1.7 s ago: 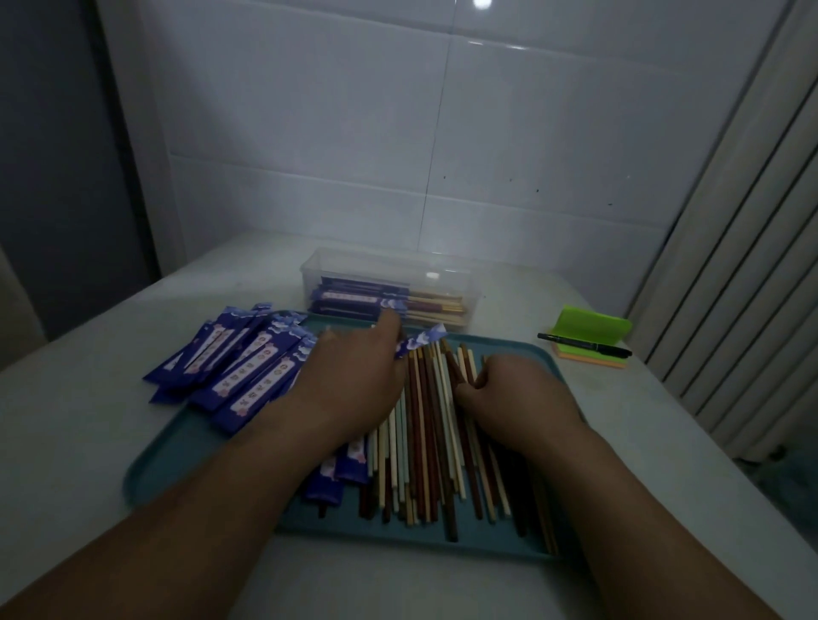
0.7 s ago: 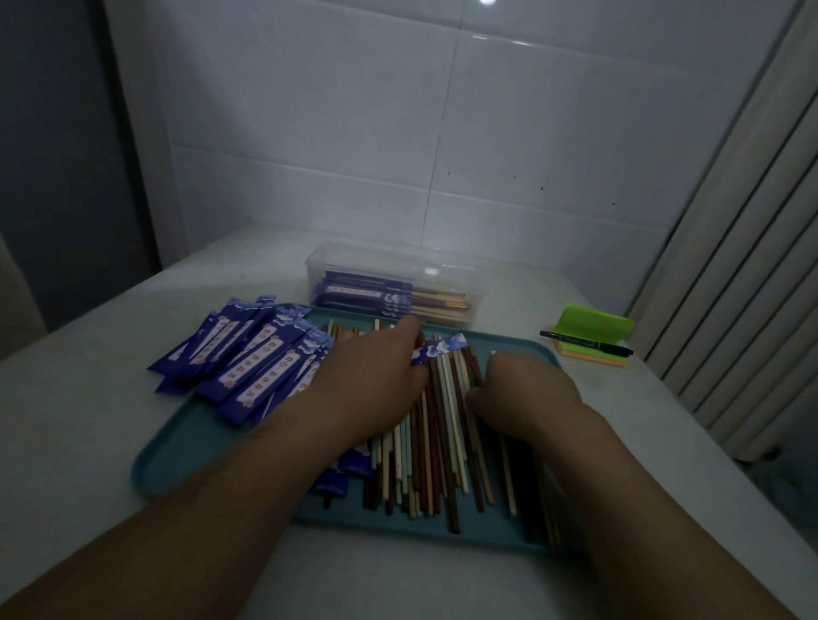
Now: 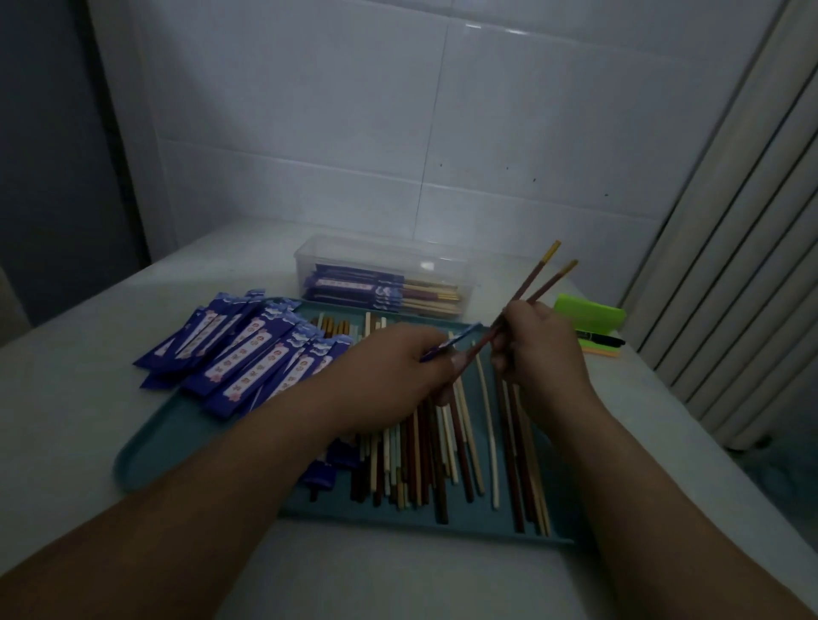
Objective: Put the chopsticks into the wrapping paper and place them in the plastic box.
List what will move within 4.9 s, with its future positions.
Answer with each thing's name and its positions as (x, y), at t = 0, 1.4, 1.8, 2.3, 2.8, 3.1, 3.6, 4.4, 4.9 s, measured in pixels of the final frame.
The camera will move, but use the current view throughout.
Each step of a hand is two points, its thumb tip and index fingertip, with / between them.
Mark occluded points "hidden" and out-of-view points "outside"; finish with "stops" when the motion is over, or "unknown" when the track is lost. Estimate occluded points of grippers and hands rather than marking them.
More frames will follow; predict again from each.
blue paper chopstick wrapper: (437, 349) (429, 331) (416, 333) (417, 342) (419, 341) (422, 338) (417, 338) (413, 338) (413, 329)
pair of brown gold-tipped chopsticks: (507, 316) (493, 324) (541, 317) (553, 304) (551, 299) (501, 319) (470, 329) (449, 332) (444, 328)
left hand: (462, 349)/(449, 384) (454, 347)/(454, 378) (443, 333)/(420, 349) (439, 355)/(431, 342) (445, 354)/(436, 341) (437, 349)/(429, 341) (430, 349)/(423, 337) (426, 347)/(422, 326) (418, 330)/(421, 306)
right hand: (509, 313)/(498, 328) (492, 298)/(486, 319) (523, 300)/(517, 317) (544, 286)/(536, 305) (519, 284)/(511, 307) (491, 291)/(479, 320) (529, 285)/(512, 309) (514, 295)/(491, 323) (492, 312)/(475, 322)

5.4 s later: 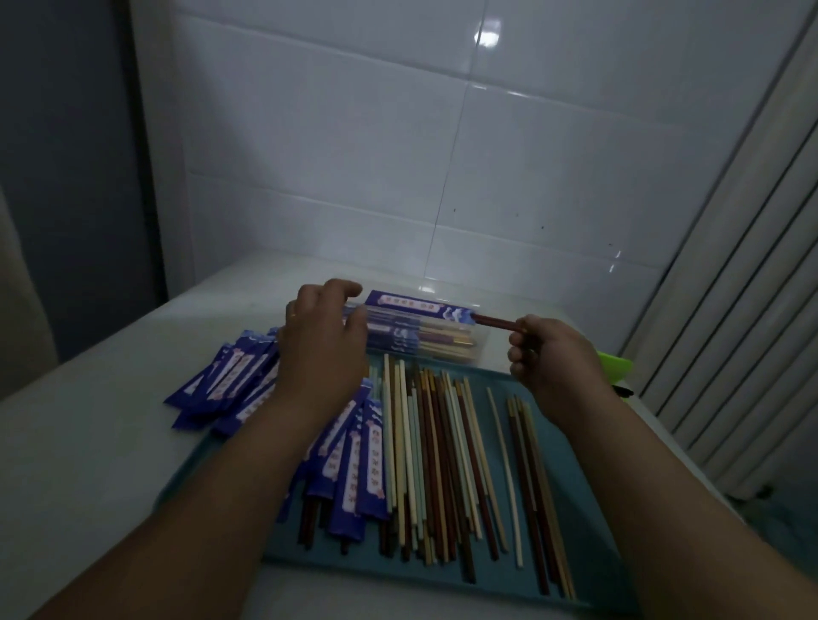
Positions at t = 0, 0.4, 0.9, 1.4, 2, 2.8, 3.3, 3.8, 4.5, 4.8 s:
blue paper chopstick wrapper: (419, 307) (381, 300) (379, 322) stops
pair of brown gold-tipped chopsticks: (479, 320) (424, 295) (429, 328) stops
pair of brown gold-tipped chopsticks: (530, 492) (530, 492) (530, 492) (530, 492) (530, 492) (522, 461) (511, 468) (507, 456) (536, 404) (537, 380)
left hand: (356, 307)/(357, 289) (349, 304)/(357, 290) (361, 313)/(365, 296) (420, 377)/(414, 373) (406, 380)/(407, 370) (418, 374)/(415, 369) (419, 374)/(416, 369) (423, 372)/(418, 372) (514, 416)/(502, 423) (537, 437)/(515, 417)
right hand: (522, 321)/(517, 323) (456, 285)/(452, 297) (466, 286)/(472, 311) (523, 371)/(522, 396) (517, 411)/(518, 421) (503, 410)/(531, 436) (488, 426)/(511, 442) (492, 423)/(513, 432) (535, 372)/(527, 381) (531, 349)/(530, 338)

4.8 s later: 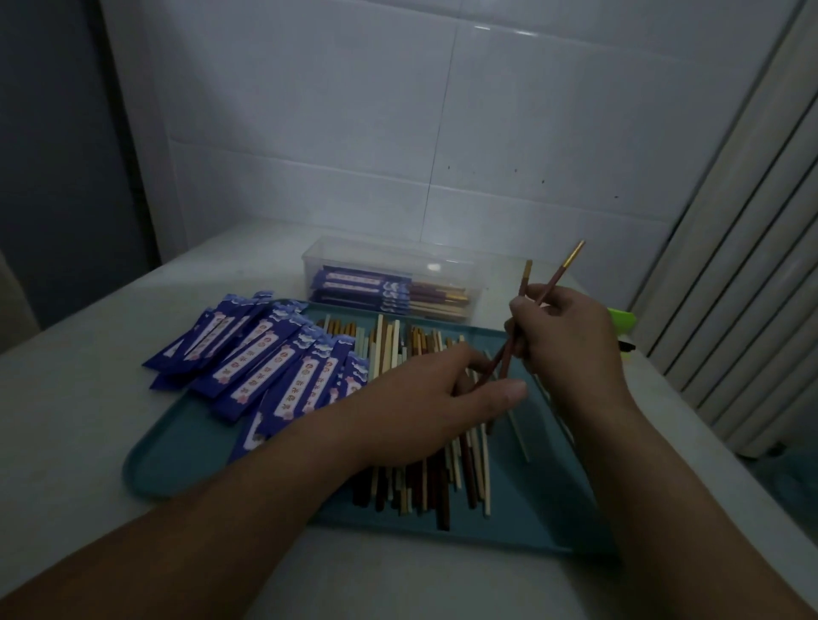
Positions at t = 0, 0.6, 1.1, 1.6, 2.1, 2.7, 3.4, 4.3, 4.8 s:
pair of brown gold-tipped chopsticks: (520, 326) (508, 313) (533, 321) (531, 322) (537, 321) (555, 316) (522, 314) (470, 325) (445, 333)
blue paper chopstick wrapper: (354, 384) (354, 384) (337, 424) (357, 378) (416, 339) (408, 339) (427, 335) (412, 329) (419, 335)
left hand: (521, 385)/(502, 370) (431, 304)/(430, 334) (373, 361)/(343, 356) (379, 305)/(373, 328) (454, 348)/(422, 347) (425, 351)/(418, 341) (446, 347)/(438, 335) (411, 330)/(408, 327) (411, 336)/(413, 328)
right hand: (521, 300)/(521, 289) (492, 292)/(484, 310) (512, 301)/(499, 320) (511, 303)/(500, 321) (512, 303)/(499, 322) (539, 291)/(527, 306) (490, 293)/(483, 317) (551, 297)/(544, 318) (498, 304)/(483, 338)

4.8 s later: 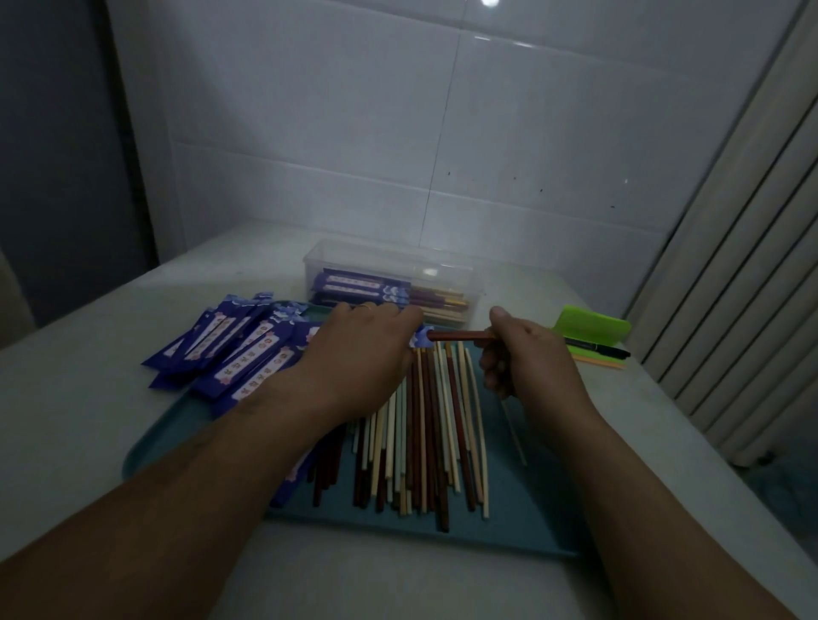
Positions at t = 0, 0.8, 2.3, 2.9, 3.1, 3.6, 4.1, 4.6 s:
pair of brown gold-tipped chopsticks: (445, 336) (475, 325) (408, 256) (420, 294) stops
blue paper chopstick wrapper: (419, 337) (412, 320) (360, 257) (369, 284) stops
blue paper chopstick wrapper: hidden (304, 398) (304, 398) (304, 398) (304, 398) (314, 402) (373, 315) (373, 319)
pair of light bamboo chopsticks: hidden hidden hidden (563, 430) (563, 430) (567, 436) (572, 442) (527, 449)
left hand: (411, 339)/(413, 330) (375, 287)/(376, 306) (301, 243)/(316, 247) (343, 265)/(353, 268) (382, 303)/(383, 309) (367, 366)/(341, 357) (374, 311)/(365, 319) (391, 327)/(387, 306)
right hand: (498, 308)/(482, 342) (526, 309)/(519, 323) (436, 242)/(441, 262) (477, 271)/(473, 286) (500, 300)/(495, 319) (493, 337)/(493, 361) (557, 358)/(554, 377) (526, 353)/(516, 349)

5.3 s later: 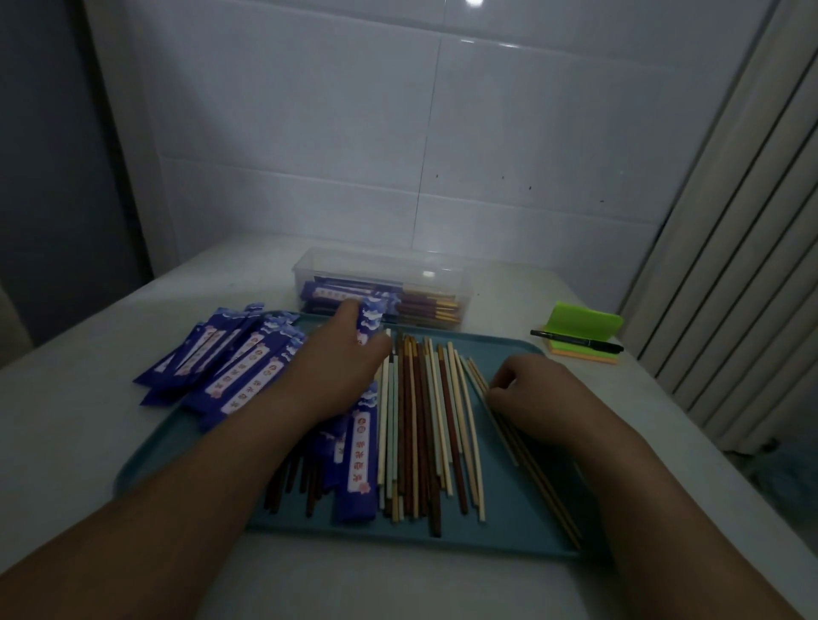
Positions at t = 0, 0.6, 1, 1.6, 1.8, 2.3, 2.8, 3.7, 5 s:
blue paper chopstick wrapper: (368, 323) (376, 319) (400, 345) (397, 326) (392, 315) (328, 284) (395, 318) (406, 347) (412, 352)
pair of light bamboo chopsticks: (521, 450) (518, 424) (517, 400) (469, 362) (460, 371) (449, 334) (511, 322) (528, 320) (444, 345)
left hand: (386, 328)/(379, 328) (386, 325)/(383, 321) (412, 345)/(416, 339) (419, 337)/(426, 307) (414, 320)/(412, 338) (348, 283)/(352, 305) (421, 322)/(406, 338) (434, 359)/(409, 353) (411, 353)/(408, 353)
right hand: (492, 391)/(493, 394) (488, 396)/(515, 401) (488, 378)/(511, 389) (438, 354)/(474, 388) (427, 365)/(458, 394) (483, 317)/(503, 344) (484, 305)/(468, 314) (514, 300)/(500, 314) (506, 315)/(480, 335)

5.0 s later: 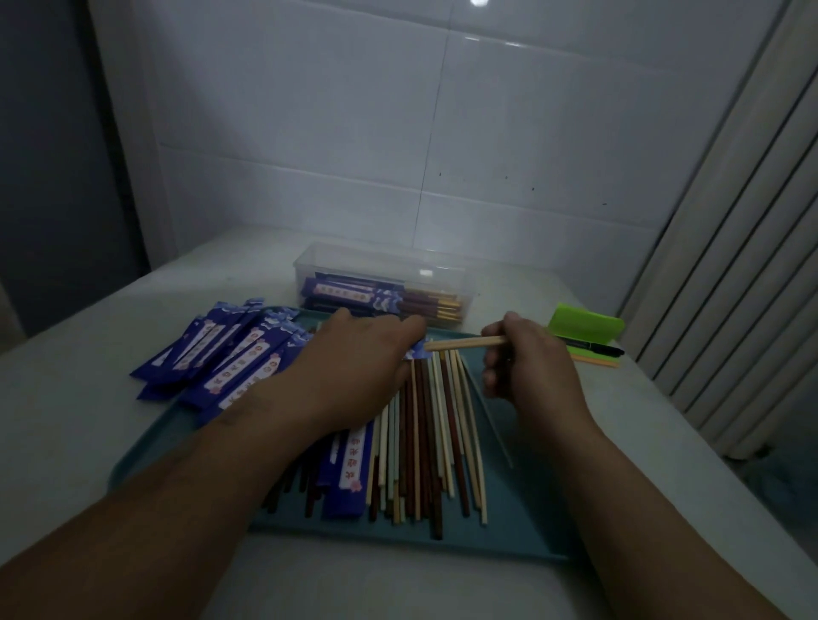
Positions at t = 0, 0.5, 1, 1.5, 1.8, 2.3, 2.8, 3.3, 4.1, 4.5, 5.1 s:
blue paper chopstick wrapper: (415, 350) (408, 345) (376, 331) (390, 299) (385, 254) (362, 274) (353, 290) stops
pair of light bamboo chopsticks: (447, 344) (439, 339) (426, 332) (457, 309) (446, 261) (407, 273) (412, 294) stops
blue paper chopstick wrapper: (355, 399) (355, 399) (355, 399) (355, 399) (355, 399) (355, 399) (355, 399) (371, 380) (373, 305) (377, 310) (381, 310)
left hand: (414, 352)/(411, 351) (412, 349)/(405, 341) (377, 328)/(376, 306) (351, 312)/(353, 255) (323, 292)/(322, 251) (321, 285)/(322, 250) (372, 319)/(368, 326) (399, 360)/(370, 366) (382, 293)/(378, 325) (394, 302)/(386, 331) (396, 307)/(386, 335)
right hand: (511, 315)/(484, 335) (502, 312)/(479, 340) (489, 318)/(477, 351) (513, 305)/(503, 328) (503, 260)/(493, 276) (441, 261)/(454, 280) (461, 268)/(468, 290) (487, 340)/(494, 369) (451, 375)/(467, 372) (455, 375)/(467, 375) (460, 375)/(466, 381)

